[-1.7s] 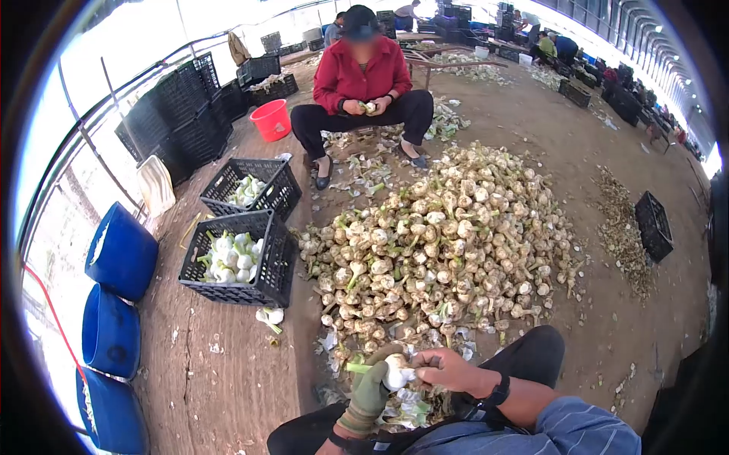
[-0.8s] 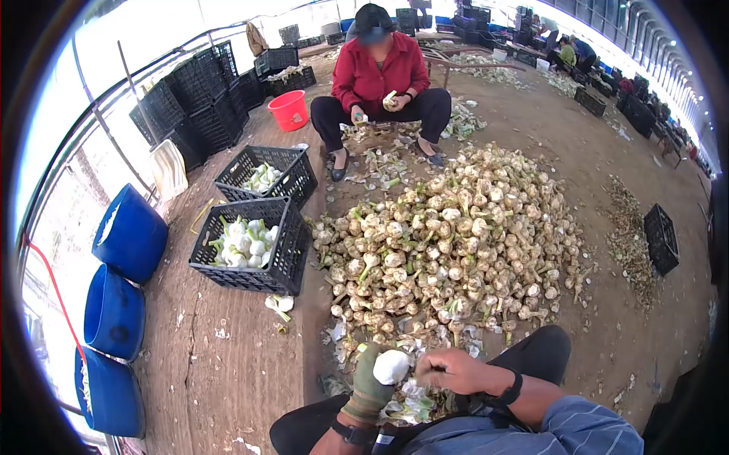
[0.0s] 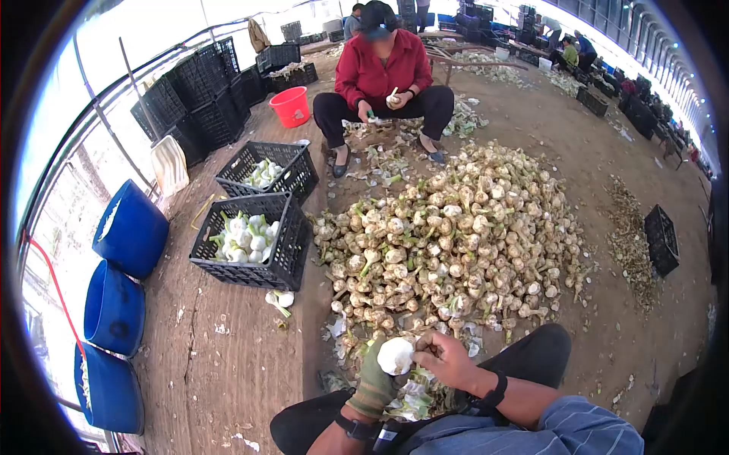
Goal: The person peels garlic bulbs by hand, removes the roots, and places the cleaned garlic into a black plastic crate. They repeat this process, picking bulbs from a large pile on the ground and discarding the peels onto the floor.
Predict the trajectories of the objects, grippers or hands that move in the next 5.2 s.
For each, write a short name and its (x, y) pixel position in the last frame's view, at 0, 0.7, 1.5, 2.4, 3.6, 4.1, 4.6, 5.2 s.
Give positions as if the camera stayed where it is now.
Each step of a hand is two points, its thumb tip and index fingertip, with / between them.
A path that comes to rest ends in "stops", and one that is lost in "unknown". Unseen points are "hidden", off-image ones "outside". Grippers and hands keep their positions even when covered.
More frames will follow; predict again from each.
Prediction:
white garlic bulb with green stem: (395, 356) (399, 346) (394, 347) (406, 352) (408, 346) (399, 350) (395, 345) (406, 352)
left hand: (383, 343)/(398, 343) (383, 331)/(405, 340) (383, 338)/(394, 330) (396, 337)/(416, 340) (395, 349)/(401, 342) (389, 351)/(398, 339) (380, 347)/(385, 333) (389, 352)/(398, 344)
right hand: (415, 357)/(417, 354) (427, 367)/(428, 336) (412, 344)/(406, 334) (423, 352)/(418, 335) (417, 360)/(422, 347) (412, 357)/(413, 349) (418, 350)/(420, 346) (407, 365)/(409, 336)

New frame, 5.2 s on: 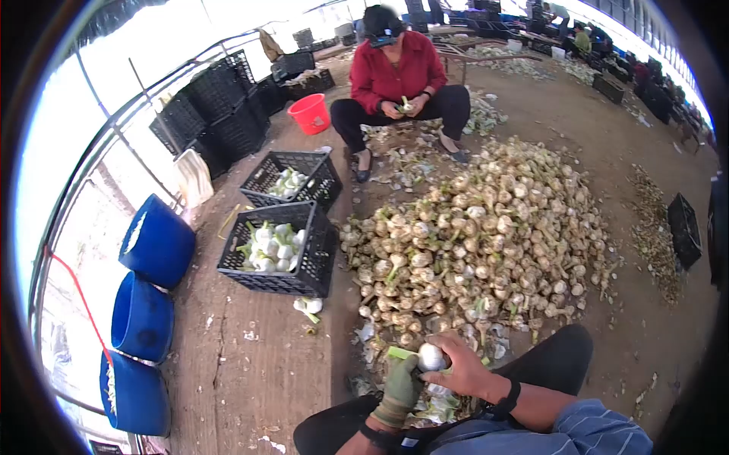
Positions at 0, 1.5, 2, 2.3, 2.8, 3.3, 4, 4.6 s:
garlic bulb with long stalk: hidden hidden hidden hidden (456, 289) (429, 339) (433, 355) (441, 355)
left hand: (413, 357)/(423, 350) (373, 349)/(362, 333) (328, 337)/(338, 322) (363, 323)/(366, 314) (415, 327)/(404, 313) (440, 352)/(416, 329) (440, 371)/(422, 343) (442, 369)/(432, 341)
right hand: (430, 371)/(432, 342) (427, 338)/(423, 337) (453, 330)/(457, 323) (494, 306)/(488, 296) (461, 280)/(460, 291) (446, 337)/(440, 330) (446, 349)/(441, 342) (459, 353)/(448, 343)

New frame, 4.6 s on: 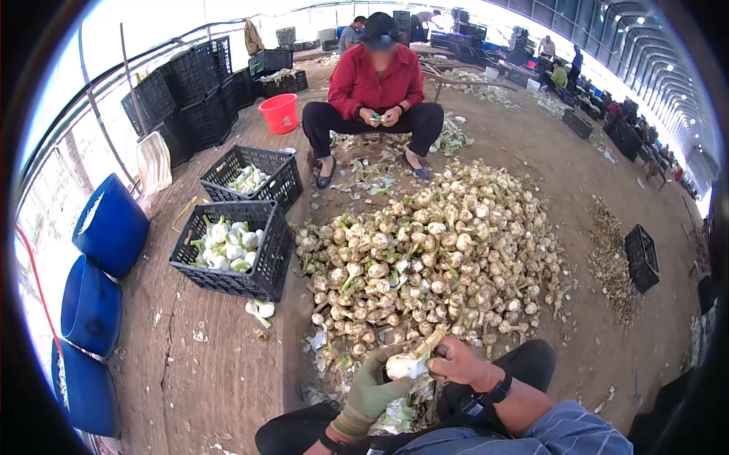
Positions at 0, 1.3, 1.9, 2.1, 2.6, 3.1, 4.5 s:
garlic bulb with long stalk: (408, 364) (402, 395) (412, 379) (404, 380) (397, 369) (397, 373) (357, 376)
left hand: (410, 378)/(398, 350) (400, 389)/(413, 379) (417, 386)/(412, 366) (411, 384)/(409, 371) (392, 369)/(397, 360) (389, 366)/(396, 356) (363, 369)/(365, 362)
right hand: (427, 363)/(414, 352) (447, 336)/(442, 326) (424, 379)/(419, 362) (425, 380)/(418, 370) (418, 367)/(415, 362) (415, 371)/(416, 365) (410, 398)/(412, 384)

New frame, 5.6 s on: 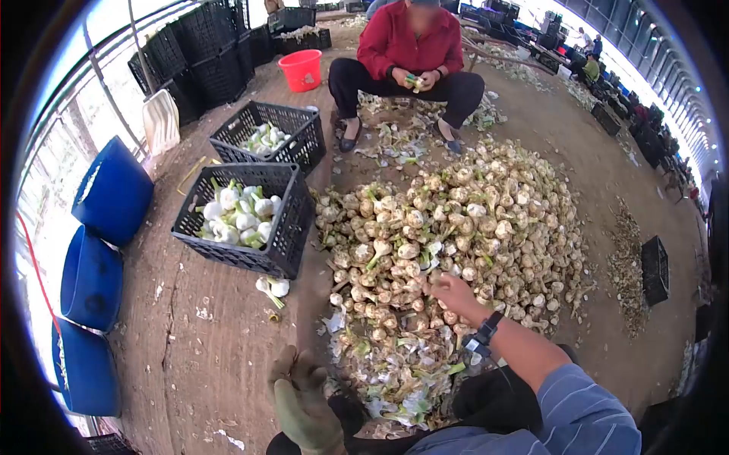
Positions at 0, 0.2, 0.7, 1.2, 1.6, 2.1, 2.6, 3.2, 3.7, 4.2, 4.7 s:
small garlic bulb with short green stem: hidden hidden hidden (423, 361) (447, 385) (447, 383) (452, 387) (446, 398) (441, 386) (438, 390) (433, 388)
left hand: (276, 382)/(286, 356) (297, 369)/(301, 344) (344, 347)/(339, 330) (413, 375)/(402, 352) (453, 400)/(435, 369) (459, 404)/(450, 382) (458, 402)/(451, 373) (442, 400)/(446, 385) (440, 385)/(440, 371) (443, 409)/(445, 383) (426, 392)/(429, 370)
right hand: (431, 294)/(437, 284) (449, 325)/(450, 317) (431, 361)/(432, 354) (434, 375)/(421, 352) (460, 384)/(455, 374) (453, 378)/(453, 352) (473, 384)/(463, 360) (466, 402)/(457, 390) (460, 398)/(457, 380) (458, 368)/(451, 358) (458, 393)/(451, 366)

